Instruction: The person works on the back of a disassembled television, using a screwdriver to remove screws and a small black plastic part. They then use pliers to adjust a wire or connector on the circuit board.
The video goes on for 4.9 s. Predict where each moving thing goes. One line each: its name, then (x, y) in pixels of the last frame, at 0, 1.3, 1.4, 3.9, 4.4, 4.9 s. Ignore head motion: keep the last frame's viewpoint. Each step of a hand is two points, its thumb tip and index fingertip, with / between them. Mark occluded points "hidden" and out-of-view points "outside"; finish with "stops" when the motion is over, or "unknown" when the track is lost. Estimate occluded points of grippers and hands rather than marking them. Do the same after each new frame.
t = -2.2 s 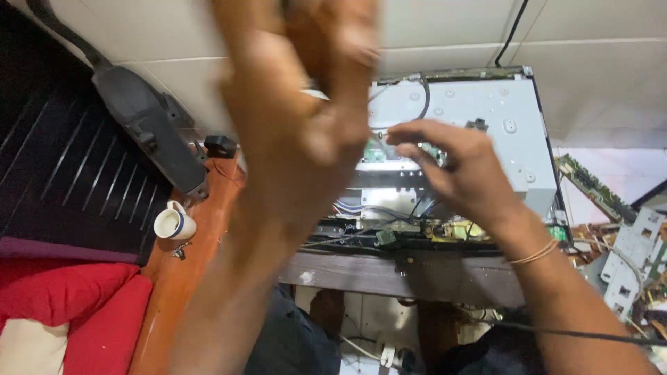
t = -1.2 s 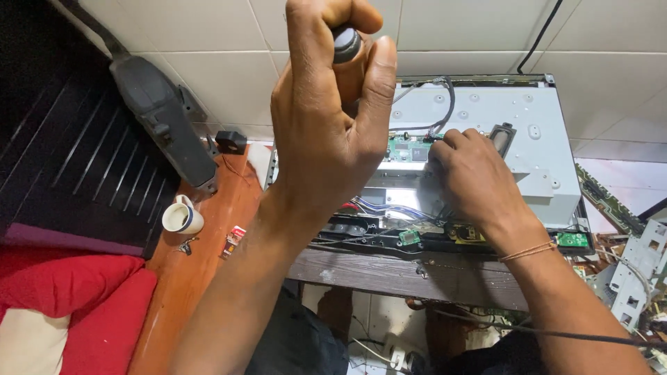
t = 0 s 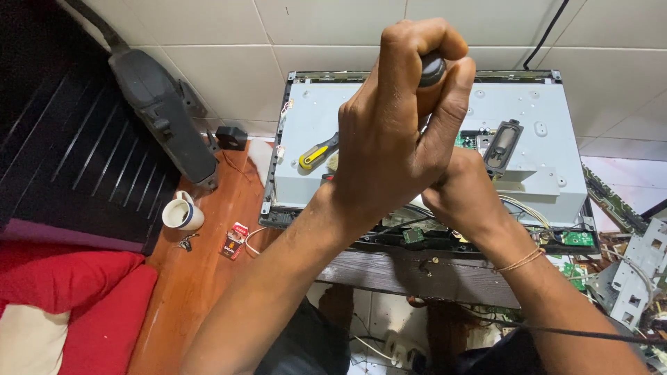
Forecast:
long screwdriver with brown-orange handle: (429, 92) (450, 68) (460, 53) hidden hidden (270, 139)
left hand: (461, 71)/(447, 60) (478, 55)/(462, 39) (492, 48)/(468, 30) unknown
right hand: (430, 175)/(436, 187) (411, 165)/(417, 170) (428, 150)/(438, 164) (389, 86)/(391, 123) (439, 141)/(433, 164) (422, 193)/(418, 186)

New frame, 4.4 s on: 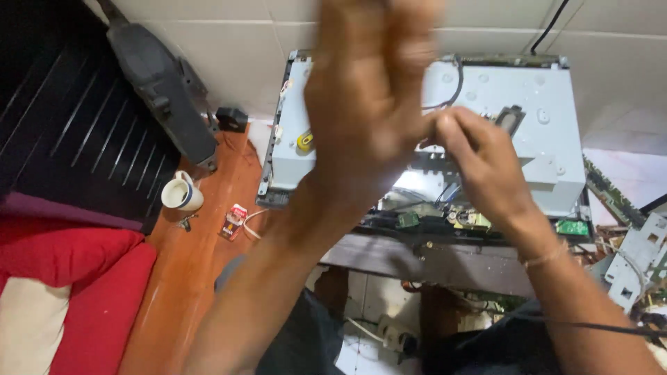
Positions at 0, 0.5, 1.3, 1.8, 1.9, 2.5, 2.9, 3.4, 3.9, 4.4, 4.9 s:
long screwdriver with brown-orange handle: hidden (264, 103) (426, 114) (386, 71) (384, 72) (394, 98) (393, 97) (403, 91) (390, 102) stops
oblong black TV speaker: (507, 124) (507, 124) (507, 124) (507, 124) (507, 124) (503, 128) (506, 132) (500, 140) (480, 148) (473, 144) (462, 138)
left hand: (415, 22)/outside (138, 13)/(127, 5) (389, 125)/(382, 133) (356, 100)/(348, 102) (356, 102)/(349, 101) (363, 121)/(359, 115) (362, 121)/(361, 116) (380, 113)/(382, 106) (453, 161)/(456, 145) (451, 152)/(449, 142) (439, 147)/(440, 143)
right hand: (440, 115)/(433, 140) (420, 170)/(417, 164) (613, 80)/(591, 84) (580, 86)/(572, 101) (578, 92)/(573, 99) (524, 105)/(517, 133) (517, 113)/(515, 120) (508, 123)/(496, 117) (488, 126)/(474, 115) (500, 126)/(462, 112) (449, 187)/(452, 115)

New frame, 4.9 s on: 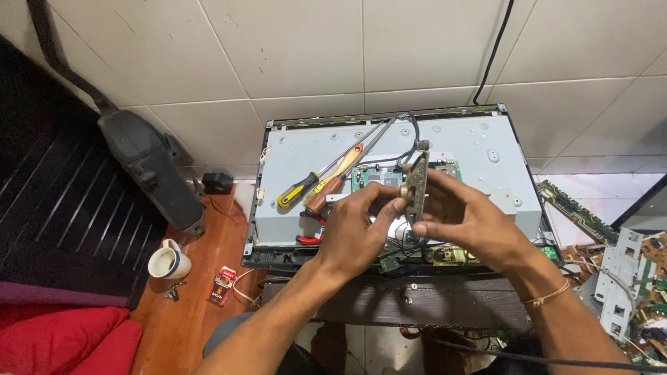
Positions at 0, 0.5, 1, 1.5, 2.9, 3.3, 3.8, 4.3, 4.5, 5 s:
oblong black TV speaker: (416, 191) (414, 184) (427, 177) (428, 178) (402, 185) (397, 187) (399, 187) (404, 192) (403, 194) (395, 194)
left hand: (398, 200)/(400, 196) (393, 207)/(419, 184) (402, 220)/(422, 204) (406, 210)/(410, 201) (396, 209)/(382, 202) (397, 208)/(379, 204) (392, 203)/(386, 201) (392, 205)/(392, 202) (392, 206)/(391, 204) (386, 204)/(386, 206)
right hand: (411, 234)/(407, 171) (414, 233)/(409, 168) (421, 224)/(420, 161) (414, 225)/(419, 163) (413, 227)/(408, 165) (412, 229)/(405, 163) (414, 213)/(406, 172) (414, 207)/(409, 181) stops

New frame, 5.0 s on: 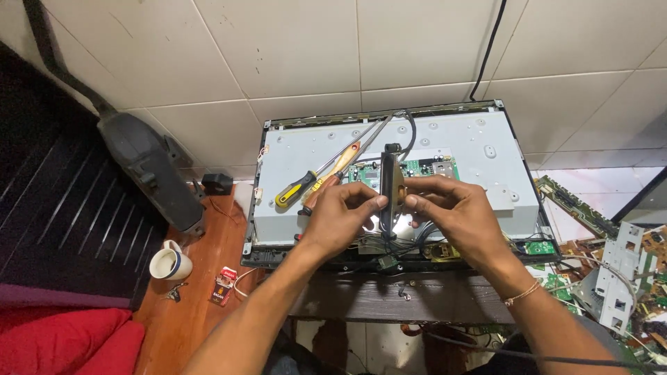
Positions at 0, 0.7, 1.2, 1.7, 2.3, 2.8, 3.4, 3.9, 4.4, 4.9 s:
oblong black TV speaker: (390, 191) (386, 200) (380, 187) (399, 195) (441, 262) (442, 293) stops
left hand: (382, 201)/(382, 203) (382, 209)/(387, 209) (368, 198)/(369, 198) (378, 208)/(379, 210) (417, 257)/(405, 259) (429, 289)/(421, 280) (442, 286)/(425, 271) (369, 193)/(359, 191) (338, 178)/(316, 193) (336, 174)/(310, 196)
right hand: (407, 201)/(402, 177) (402, 202)/(399, 189) (422, 183)/(419, 173) (439, 166)/(429, 172) (463, 263)/(460, 256) (473, 236)/(484, 254) (494, 184)/(495, 195) (498, 179)/(499, 193) (502, 171)/(501, 182) (558, 153)/(554, 161)

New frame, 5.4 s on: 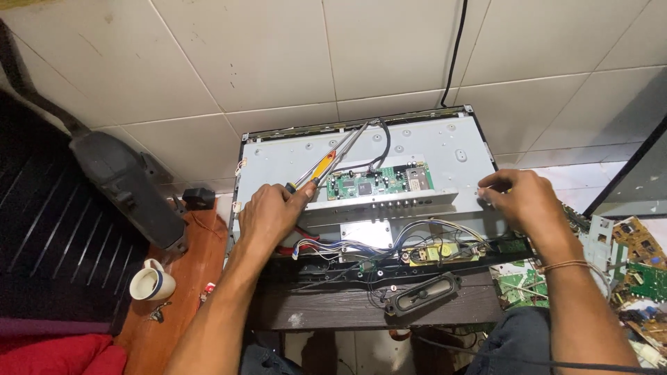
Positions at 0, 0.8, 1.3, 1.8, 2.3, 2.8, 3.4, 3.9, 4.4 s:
long screwdriver with brown-orange handle: (325, 171) (310, 166) (356, 165) (474, 118) (506, 157) (512, 138) (510, 144) (511, 141) (512, 138)
left hand: (313, 184)/(289, 219) (287, 173)/(276, 187) (330, 173)/(310, 183) (525, 96)/(474, 99) (608, 42)/(556, 54) (597, 26)/(558, 36) outside/(587, 53) outside/(584, 11) outside/(664, 46)
right hand: (482, 193)/(480, 189) (480, 195)/(482, 188) (487, 168)/(488, 166) (467, 172)/(463, 163) (482, 165)/(473, 172) (496, 151)/(482, 148) (524, 131)/(520, 149) (558, 95)/(521, 134) (561, 82)/(524, 125)

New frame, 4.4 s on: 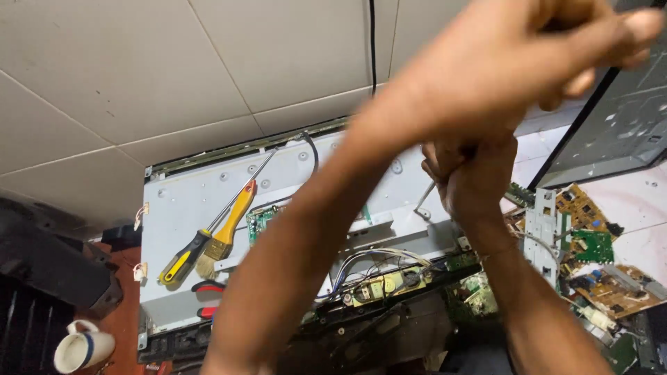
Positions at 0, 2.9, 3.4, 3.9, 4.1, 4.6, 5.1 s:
long screwdriver with brown-orange handle: (440, 172) hidden hidden (206, 229) (73, 321) outside outside
left hand: (627, 22)/(610, 63) (553, 62)/(523, 89) (612, 96)/(591, 116) (210, 112)/(185, 140) outside outside unknown
right hand: (489, 95)/(455, 144) (448, 162)/(451, 168) (428, 158)/(433, 163) (410, 206)/(408, 195) (413, 204)/(411, 196) (412, 200)/(413, 195) (419, 203)/(430, 202)

